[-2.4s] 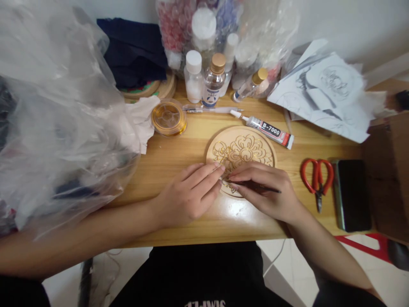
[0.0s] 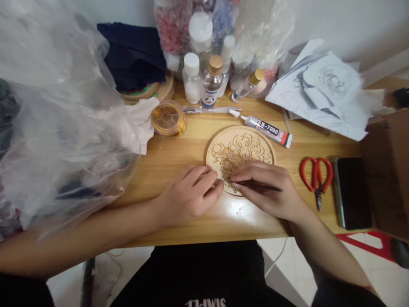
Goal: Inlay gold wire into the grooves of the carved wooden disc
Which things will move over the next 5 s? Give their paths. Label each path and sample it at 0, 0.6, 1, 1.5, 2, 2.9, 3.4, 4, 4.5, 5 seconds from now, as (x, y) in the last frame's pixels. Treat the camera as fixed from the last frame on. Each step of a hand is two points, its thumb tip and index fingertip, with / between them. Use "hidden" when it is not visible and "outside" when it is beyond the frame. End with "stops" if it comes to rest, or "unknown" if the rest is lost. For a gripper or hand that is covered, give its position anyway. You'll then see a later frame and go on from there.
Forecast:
black tweezers: (254, 184) (266, 178) (260, 181) (259, 182) (257, 182) (257, 183) (257, 183) (256, 184) (251, 187) (248, 189)
left hand: (215, 188)/(221, 184) (215, 188)/(221, 184) (215, 189)/(223, 183) (215, 188)/(223, 182) (215, 189)/(223, 182) (213, 187)/(223, 180) (215, 188)/(225, 180) (218, 199)/(225, 182) (217, 199)/(225, 182) (215, 201)/(225, 185)
right hand: (238, 187)/(233, 185) (243, 179)/(242, 178) (239, 183)/(237, 181) (240, 184)/(238, 182) (239, 184)/(236, 182) (240, 184)/(236, 182) (240, 183)/(235, 182) (240, 183)/(235, 182) (236, 184)/(233, 186) (230, 187)/(230, 190)

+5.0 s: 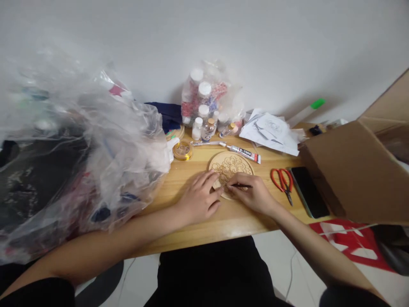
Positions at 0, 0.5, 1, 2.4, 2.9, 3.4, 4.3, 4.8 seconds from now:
black tweezers: (239, 186) (236, 186) (281, 150) (265, 151) (273, 158) (277, 168) (290, 156) (285, 142)
left hand: (219, 201)/(224, 189) (218, 202)/(223, 191) (218, 201)/(224, 192) (223, 203)/(233, 191) (259, 162)/(250, 161) (267, 166)/(255, 168) (236, 198)/(213, 206) unknown
right hand: (228, 186)/(228, 189) (227, 189)/(226, 190) (280, 148)/(277, 152) (262, 150)/(258, 146) (277, 162)/(268, 156) (276, 171)/(273, 168) (289, 154)/(289, 151) (303, 149)/(302, 146)

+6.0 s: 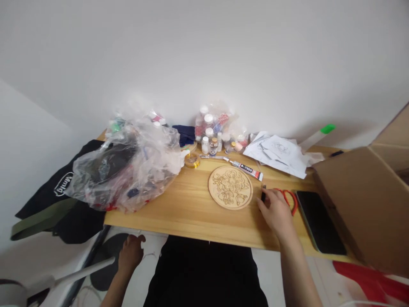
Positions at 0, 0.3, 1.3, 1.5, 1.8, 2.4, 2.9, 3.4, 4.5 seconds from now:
carved round wooden disc: (231, 188) (231, 188) (231, 188) (231, 188) (231, 188) (229, 188) (214, 203) (215, 201) (218, 203)
red-handled scissors: (289, 204) (289, 204) (283, 202) (284, 202) (292, 202) (300, 222) (293, 229) (275, 204) (245, 188)
left hand: (140, 246)/(144, 241) (135, 254)/(141, 245) (219, 198)/(220, 194) (217, 193)/(219, 192) (217, 194)/(219, 193) (208, 211)/(212, 197) (234, 244)/(235, 222) (243, 222)/(242, 203) (226, 192)/(225, 195)
right hand: (258, 197)/(258, 190) (259, 197)/(259, 190) (281, 199)/(289, 203) (277, 199)/(286, 205) (291, 203)/(293, 201) (300, 199)/(294, 214) (303, 206)/(285, 217) (289, 188)/(274, 198) (252, 192)/(245, 189)

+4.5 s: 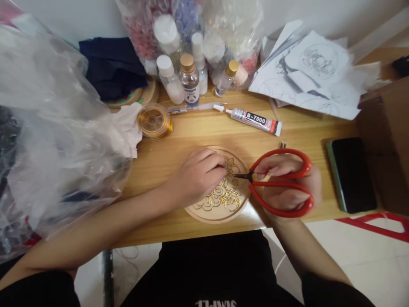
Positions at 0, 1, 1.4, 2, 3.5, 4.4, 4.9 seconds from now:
red-handled scissors: (275, 182) (270, 185) (264, 183) (256, 176) (343, 162) (310, 151) (310, 151)
left hand: (227, 175)/(226, 176) (226, 175)/(225, 176) (226, 175)/(224, 176) (225, 174)/(222, 177) (224, 174)/(223, 177) (224, 171)/(226, 173) (230, 195)/(231, 192)
right hand: (302, 198)/(269, 176) (282, 190)/(266, 179) (253, 180)/(247, 184) (264, 169)/(246, 173) outside/(332, 159) (282, 152)/(286, 157) (295, 158)/(280, 152)

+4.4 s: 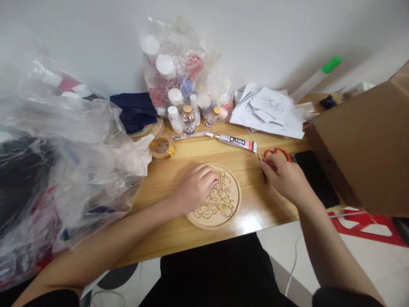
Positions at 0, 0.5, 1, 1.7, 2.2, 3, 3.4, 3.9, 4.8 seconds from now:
black tweezers: (263, 168) (256, 165) (260, 167) (251, 166) (246, 169) stops
left hand: (217, 180)/(219, 182) (224, 200)/(225, 198) (223, 200)/(224, 198) (219, 194)/(221, 193) stops
right hand: (260, 164)/(263, 167) (263, 165)/(254, 163) (260, 160)/(247, 161) (237, 175)/(237, 170) (234, 176)/(233, 173) stops

